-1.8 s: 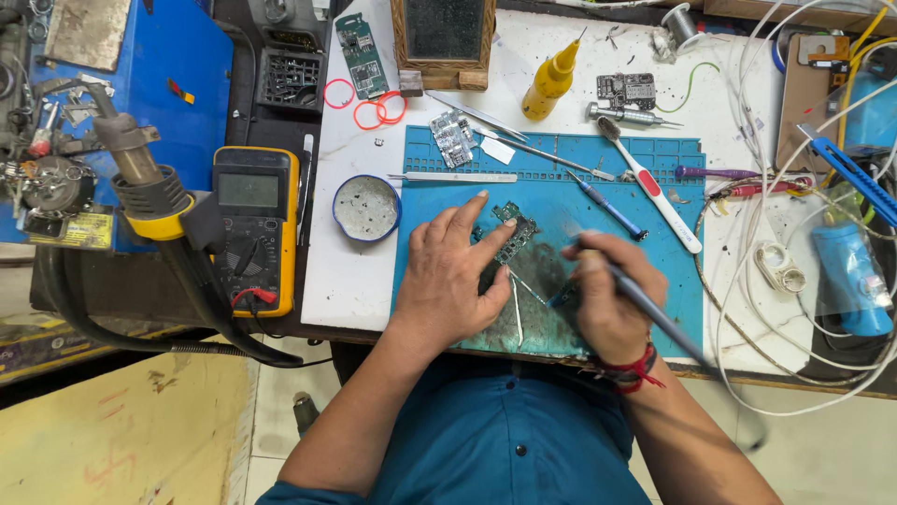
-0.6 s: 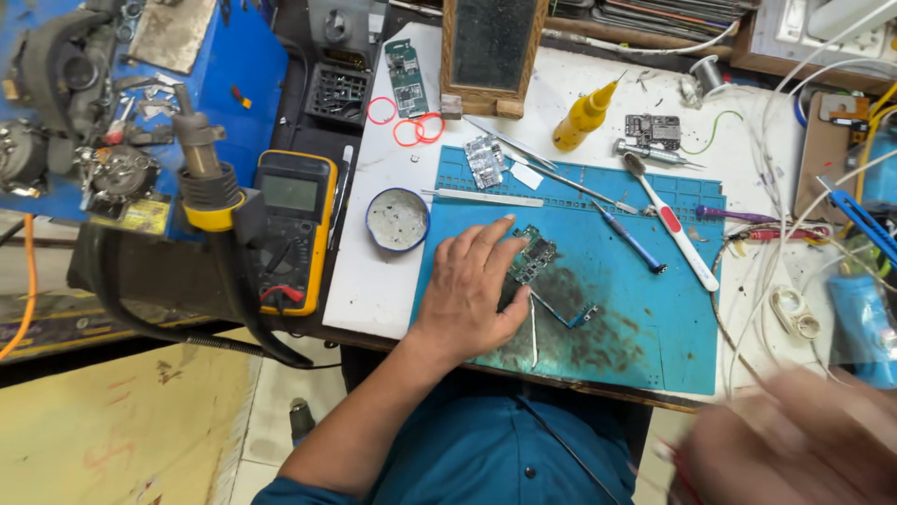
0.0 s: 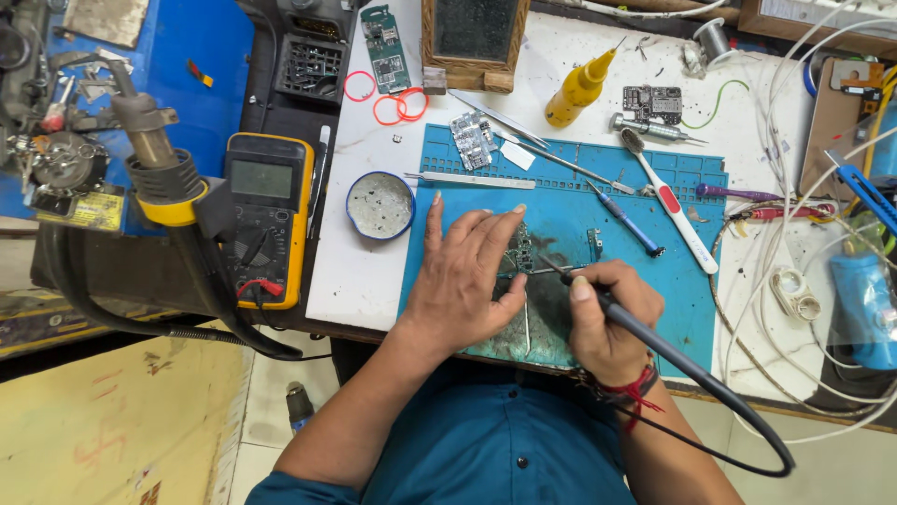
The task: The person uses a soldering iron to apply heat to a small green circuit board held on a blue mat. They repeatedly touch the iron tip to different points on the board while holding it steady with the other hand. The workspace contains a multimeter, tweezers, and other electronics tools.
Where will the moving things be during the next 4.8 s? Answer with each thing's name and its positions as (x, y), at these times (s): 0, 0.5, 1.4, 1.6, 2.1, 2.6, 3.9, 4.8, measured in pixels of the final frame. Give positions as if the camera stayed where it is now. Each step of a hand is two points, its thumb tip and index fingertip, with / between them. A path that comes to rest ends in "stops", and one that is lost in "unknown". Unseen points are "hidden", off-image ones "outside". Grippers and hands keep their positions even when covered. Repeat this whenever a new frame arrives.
gray soldering iron: (624, 317) (615, 313) (615, 314) (614, 315) (612, 319) stops
right hand: (579, 279)/(583, 275) (562, 270)/(568, 271) (563, 271)/(568, 274) (561, 272)/(567, 275) (558, 272)/(566, 274) (555, 273)/(564, 275) stops

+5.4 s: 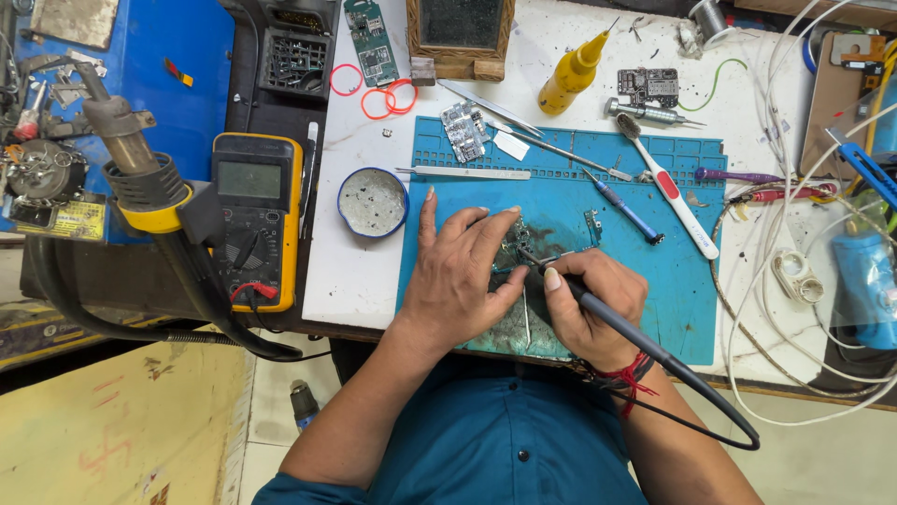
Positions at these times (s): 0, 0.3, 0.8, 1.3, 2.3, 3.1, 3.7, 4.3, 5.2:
gray soldering iron: (608, 314) (609, 315) (608, 314) (609, 313) (619, 296) (616, 321) (611, 323) stops
small green circuit board with L-shaped arm: (516, 248) (516, 249) (516, 248) (516, 248) (522, 255) (521, 263) stops
left hand: (522, 275)/(512, 209) (523, 275)/(513, 209) (523, 275)/(513, 209) (524, 274)/(514, 212) (518, 268)/(514, 215) (525, 291)/(528, 224) (532, 298)/(530, 229) stops
right hand: (550, 268)/(556, 270) (550, 268)/(556, 270) (550, 265)/(558, 265) (549, 267)/(556, 266) (573, 258)/(590, 243) (560, 274)/(568, 274) (555, 277)/(562, 275) stops

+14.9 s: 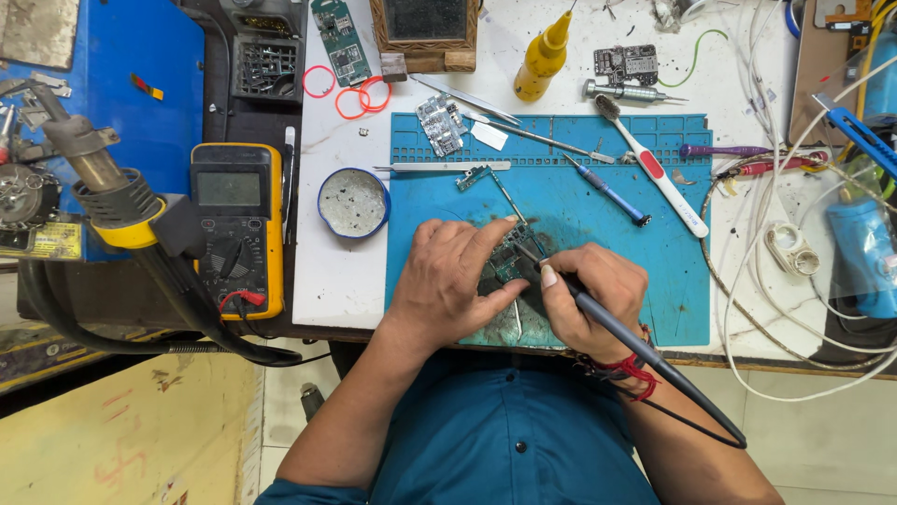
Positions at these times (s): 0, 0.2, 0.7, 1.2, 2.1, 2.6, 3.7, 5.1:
gray soldering iron: (598, 311) (598, 311) (596, 311) (599, 312) (598, 313) (597, 312) (598, 312) (638, 283)
small green circuit board with L-shaped arm: (509, 255) (509, 255) (507, 255) (509, 256) (510, 256) (508, 256) (509, 255) (526, 246)
left hand: (520, 287)/(509, 219) (520, 287)/(508, 218) (520, 287)/(509, 218) (520, 287)/(510, 217) (521, 286)/(510, 218) (519, 287)/(509, 217) (520, 287)/(510, 217) (534, 279)/(515, 192)
right hand: (547, 267)/(551, 265) (547, 267)/(550, 264) (546, 267)/(549, 265) (547, 266)/(551, 265) (547, 267)/(551, 265) (547, 267)/(550, 265) (546, 266)/(550, 265) (597, 251)/(602, 235)

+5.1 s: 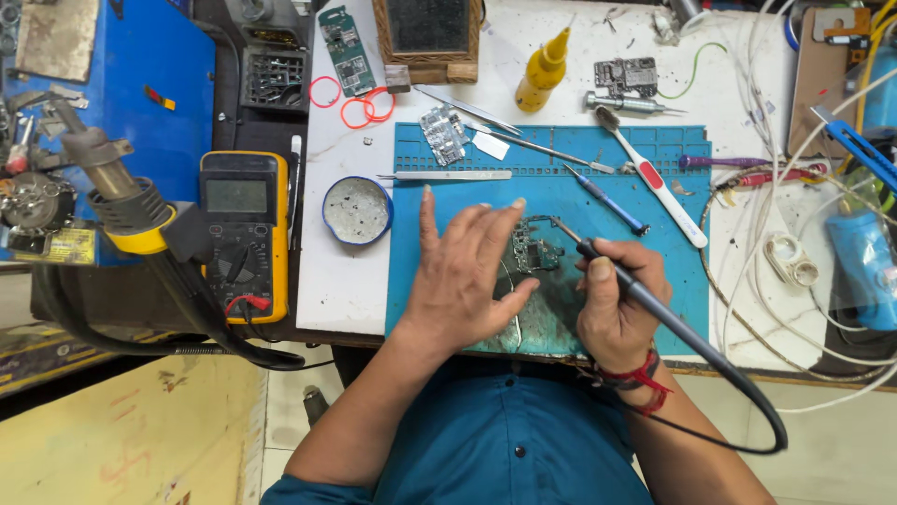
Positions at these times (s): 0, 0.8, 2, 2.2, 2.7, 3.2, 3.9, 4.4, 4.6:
gray soldering iron: (638, 292) (609, 304) stops
right hand: (597, 260)/(602, 245) (553, 265)/(561, 261) stops

